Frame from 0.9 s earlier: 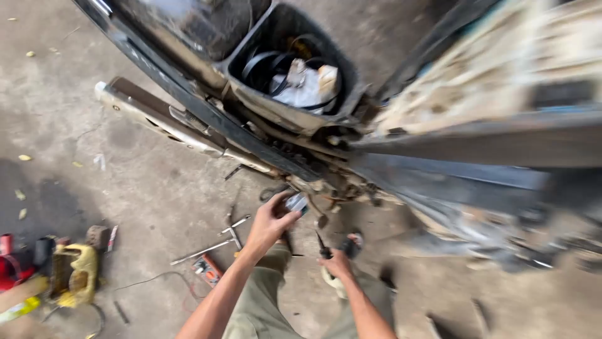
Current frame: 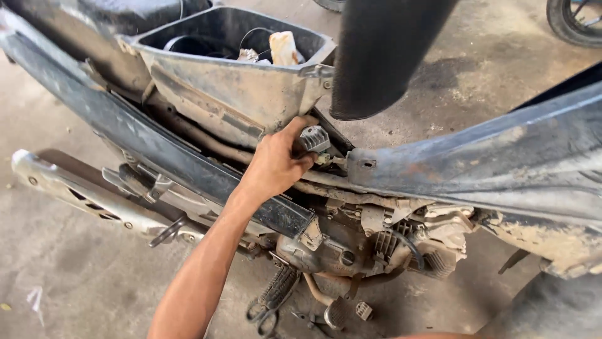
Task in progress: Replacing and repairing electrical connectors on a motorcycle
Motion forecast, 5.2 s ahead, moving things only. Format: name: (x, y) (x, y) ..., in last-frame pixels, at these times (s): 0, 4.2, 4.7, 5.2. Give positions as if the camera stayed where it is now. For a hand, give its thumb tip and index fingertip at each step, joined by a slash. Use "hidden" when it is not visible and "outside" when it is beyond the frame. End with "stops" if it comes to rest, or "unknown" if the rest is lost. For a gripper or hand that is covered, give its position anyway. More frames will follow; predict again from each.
right hand: (275, 298)/(279, 298) (529, 233)/(550, 225) outside outside/(600, 315)

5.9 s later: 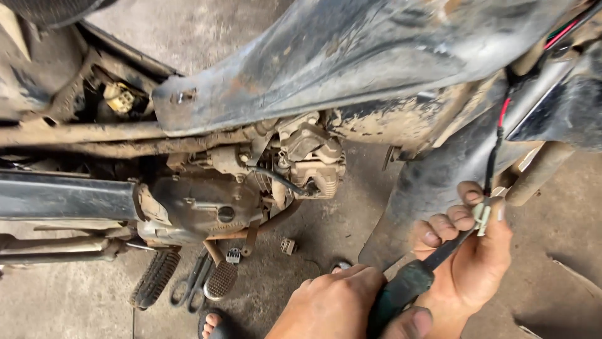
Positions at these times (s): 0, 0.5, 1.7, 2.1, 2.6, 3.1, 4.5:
green-handled needle-nose pliers: (414, 280) (406, 273) (401, 279) (410, 272) (414, 270) (399, 259) (420, 256)
wire harness with white connector and black boot: (506, 104) (513, 108) (484, 121) (501, 106) (512, 108) (509, 107) (509, 103)
left hand: (429, 322)/(377, 307) (418, 314)/(380, 293) (413, 318)/(371, 315) (419, 310)/(365, 307) (401, 309)/(364, 306) (350, 267)/(351, 288) (380, 282)/(367, 281)
right hand: (498, 208)/(473, 203) (496, 209)/(472, 201) (492, 191)/(470, 190) (498, 199)/(471, 196) (497, 206)/(477, 196) (480, 199)/(460, 191) (499, 197)/(476, 189)

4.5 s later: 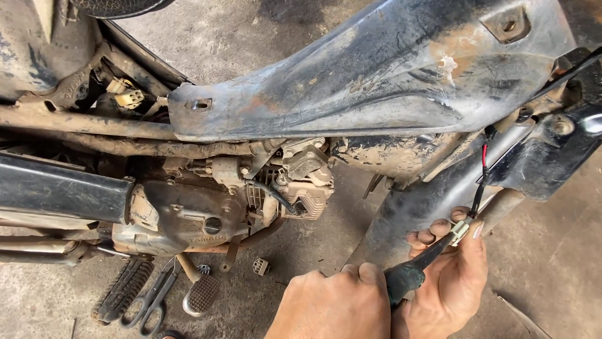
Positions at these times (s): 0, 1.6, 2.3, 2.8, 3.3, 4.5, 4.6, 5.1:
wire harness with white connector and black boot: (485, 151) (488, 151) (483, 161) (520, 175) (506, 179) (464, 177) stops
left hand: (370, 298)/(356, 297) (284, 312)/(289, 306) (341, 131)/(339, 132) (364, 128)/(364, 113) (366, 128)/(365, 114) (371, 136)/(376, 126) (367, 137)/(376, 129) (374, 138)/(373, 131)
right hand: (475, 227)/(456, 219) (412, 204)/(406, 199) (387, 178)/(393, 171) (419, 153)/(427, 148) (408, 151)/(416, 149) (402, 143)/(412, 147) (401, 142)/(411, 148) (403, 145)/(414, 144)

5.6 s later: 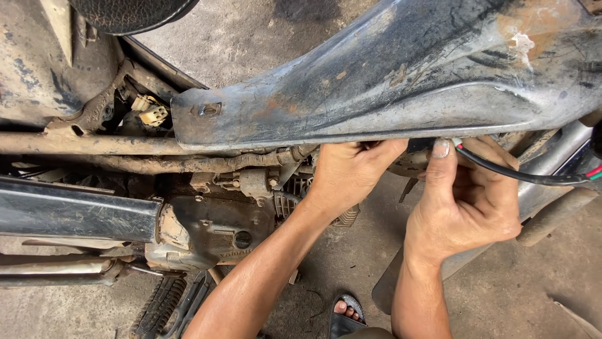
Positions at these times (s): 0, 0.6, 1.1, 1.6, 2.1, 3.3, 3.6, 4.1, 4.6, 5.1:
wire harness with white connector and black boot: (546, 179) (547, 174) (580, 146) outside outside outside outside outside outside outside
gray plastic frame cover: (442, 75) (442, 75) (442, 75) (458, 75) (584, 70) outside outside outside outside outside
left hand: (407, 132)/(409, 132) (395, 144)/(394, 156) (346, 150)/(371, 153) (332, 138)/(329, 178) outside outside outside outside outside outside
right hand: (450, 143)/(462, 146) (443, 136)/(457, 142) (495, 157)/(475, 162) (454, 145)/(440, 183) (581, 194)/(594, 181) outside outside outside outside outside

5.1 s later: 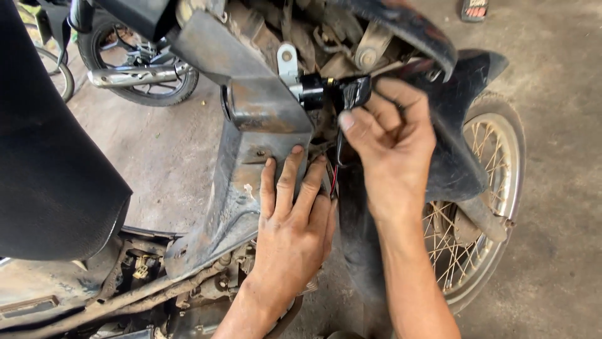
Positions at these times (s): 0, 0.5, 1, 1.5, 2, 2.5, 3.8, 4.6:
wire harness with white connector and black boot: (350, 99) (353, 91) (343, 86) (338, 88) (333, 88) (326, 90) (333, 87) (327, 83)
gray plastic frame cover: (243, 179) (288, 180) (281, 188) (281, 181) (278, 182) (281, 181) (280, 178) (284, 177)
left hand: (336, 200)/(323, 205) (299, 133)/(271, 79) (299, 120)/(287, 75) (302, 121)/(292, 77) (300, 122)/(291, 77) (299, 123)/(291, 77) (297, 120)/(292, 79) (294, 123)/(287, 80)
right hand: (344, 119)/(378, 87) (359, 106)/(371, 75) (354, 99)/(356, 70) (350, 107)/(352, 56) (360, 106)/(355, 40) (338, 106)/(340, 66) (353, 96)/(352, 68) (347, 104)/(343, 71)

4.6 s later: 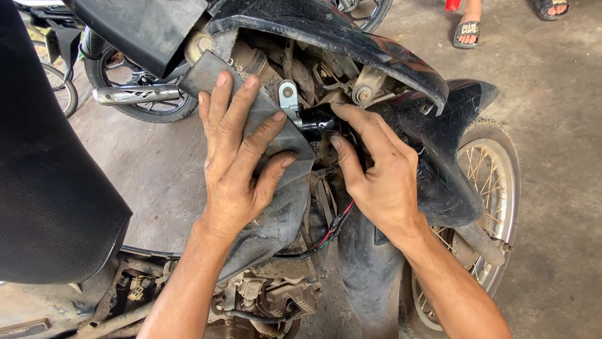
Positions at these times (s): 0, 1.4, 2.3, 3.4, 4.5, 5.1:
wire harness with white connector and black boot: (322, 120) (328, 123) (341, 135) (331, 126) (343, 134) (351, 150)
gray plastic frame cover: (280, 207) (283, 209) (286, 206) (295, 219) (287, 241) (284, 243)
left hand: (290, 158)/(284, 117) (291, 157)/(285, 118) (293, 157)/(289, 120) (322, 148)/(298, 123) (329, 148)/(329, 112) (346, 153)/(320, 116)
right hand: (340, 138)/(336, 109) (348, 139)/(342, 111) (343, 120)/(328, 107) (356, 122)/(338, 97) (356, 151)/(351, 131) (340, 132)/(317, 110)

